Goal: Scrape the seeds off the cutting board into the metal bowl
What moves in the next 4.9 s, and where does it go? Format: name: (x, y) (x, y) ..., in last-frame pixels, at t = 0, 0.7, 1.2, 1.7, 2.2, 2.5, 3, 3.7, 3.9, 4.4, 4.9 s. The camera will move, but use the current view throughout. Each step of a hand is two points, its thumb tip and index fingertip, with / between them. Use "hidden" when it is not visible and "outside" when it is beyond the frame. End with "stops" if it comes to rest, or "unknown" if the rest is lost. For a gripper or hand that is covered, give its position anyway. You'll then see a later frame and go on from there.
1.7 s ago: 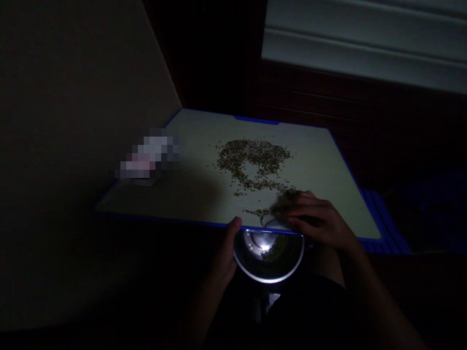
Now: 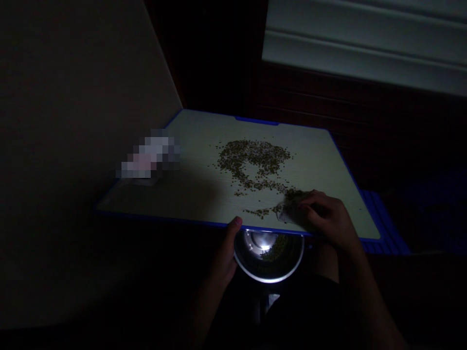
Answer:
small clear plastic scraper: (290, 211) (285, 217) (296, 205) (294, 206) (288, 215) (286, 218) (286, 215) (275, 214) (276, 212) (274, 215) (274, 221)
right hand: (301, 208)/(299, 211) (295, 214)/(291, 216) (308, 203)/(303, 205) (304, 204)/(300, 207) (297, 211)/(294, 214) (296, 212)/(294, 216) (296, 211)/(294, 215) (295, 220)/(281, 214) (295, 222)/(281, 214) (294, 223)/(280, 216) (294, 228)/(278, 224)

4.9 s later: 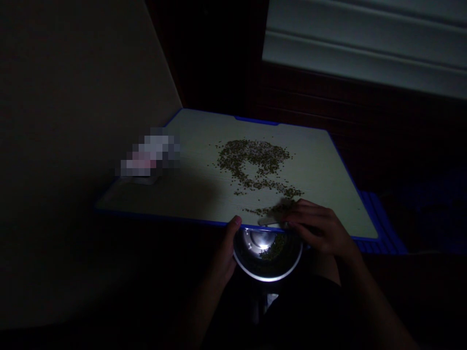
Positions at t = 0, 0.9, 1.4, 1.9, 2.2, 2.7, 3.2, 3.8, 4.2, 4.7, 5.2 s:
small clear plastic scraper: (273, 220) (273, 218) (275, 219) (290, 201) (298, 204) (304, 208) (299, 207) (288, 217) (285, 220) (295, 206) (292, 207)
right hand: (293, 227)/(277, 223) (292, 223)/(278, 217) (294, 224)/(282, 219) (307, 203)/(300, 197) (313, 207)/(307, 202) (312, 211)/(306, 205) (309, 213)/(301, 208) (303, 220)/(296, 213) (301, 224)/(294, 216) (308, 210)/(302, 205) (304, 213)/(296, 206)

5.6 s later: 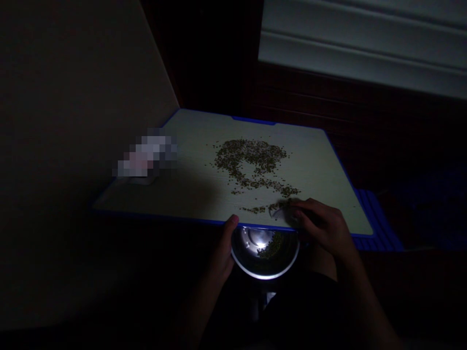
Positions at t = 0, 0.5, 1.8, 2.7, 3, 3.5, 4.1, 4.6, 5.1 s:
small clear plastic scraper: (283, 211) (281, 218) (280, 213) (287, 205) (287, 204) (283, 208) (280, 218) (297, 202) (290, 207)
right hand: (297, 215)/(289, 208) (296, 221)/(288, 213) (295, 218)/(286, 211) (300, 210)/(292, 203) (301, 208)/(292, 202) (297, 214)/(289, 206) (295, 222)/(287, 215) (309, 204)/(303, 201) (301, 209)/(297, 205)

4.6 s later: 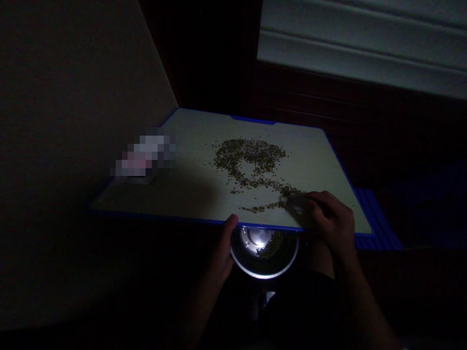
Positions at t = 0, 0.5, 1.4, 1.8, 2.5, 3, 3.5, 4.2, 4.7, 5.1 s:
small clear plastic scraper: (296, 201) (289, 206) (280, 217) (282, 202) (278, 216) (280, 210) (295, 203) (295, 206) (306, 208) (299, 213)
right hand: (308, 203)/(302, 200) (301, 209)/(296, 204) (295, 221)/(288, 216) (292, 212)/(284, 207) (294, 220)/(286, 216) (291, 216)/(285, 212) (307, 204)/(303, 201) (304, 207)/(301, 205) (315, 208)/(312, 207) (310, 213)/(306, 211)

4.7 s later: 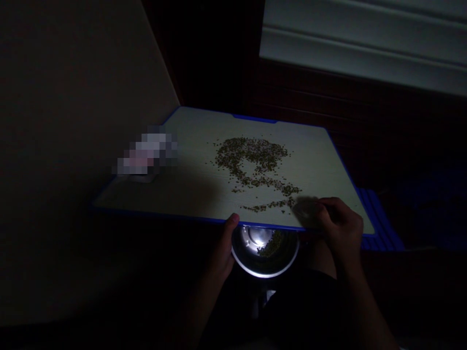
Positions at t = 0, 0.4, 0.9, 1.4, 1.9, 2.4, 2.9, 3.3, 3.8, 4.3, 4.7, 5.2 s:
small clear plastic scraper: (307, 208) (300, 213) (295, 216) (287, 216) (281, 210) (296, 204) (295, 208) (290, 215) (303, 204) (300, 206) (292, 215) (291, 217)
right hand: (317, 208)/(313, 207) (312, 213)/(308, 211) (308, 217)/(305, 217) (304, 220)/(296, 217) (296, 214)/(286, 210) (311, 208)/(303, 205) (308, 210)/(299, 207) (305, 217)/(297, 214) (315, 206)/(307, 202) (309, 210)/(302, 207) (305, 216)/(299, 213) (306, 217)/(300, 216)

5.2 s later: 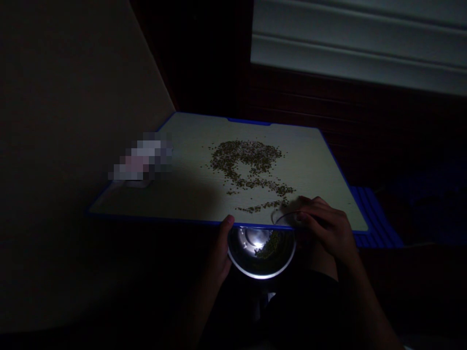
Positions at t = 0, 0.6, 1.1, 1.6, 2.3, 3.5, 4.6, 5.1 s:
small clear plastic scraper: (285, 217) (293, 206) (285, 213) (284, 216) (302, 205) (301, 200) (293, 211) (288, 216)
right hand: (300, 217)/(294, 216) (302, 209)/(295, 205) (298, 216)/(292, 213) (298, 218)/(293, 217) (313, 202)/(308, 201) (309, 200)/(303, 198) (307, 210)/(300, 209) (301, 217)/(295, 214)

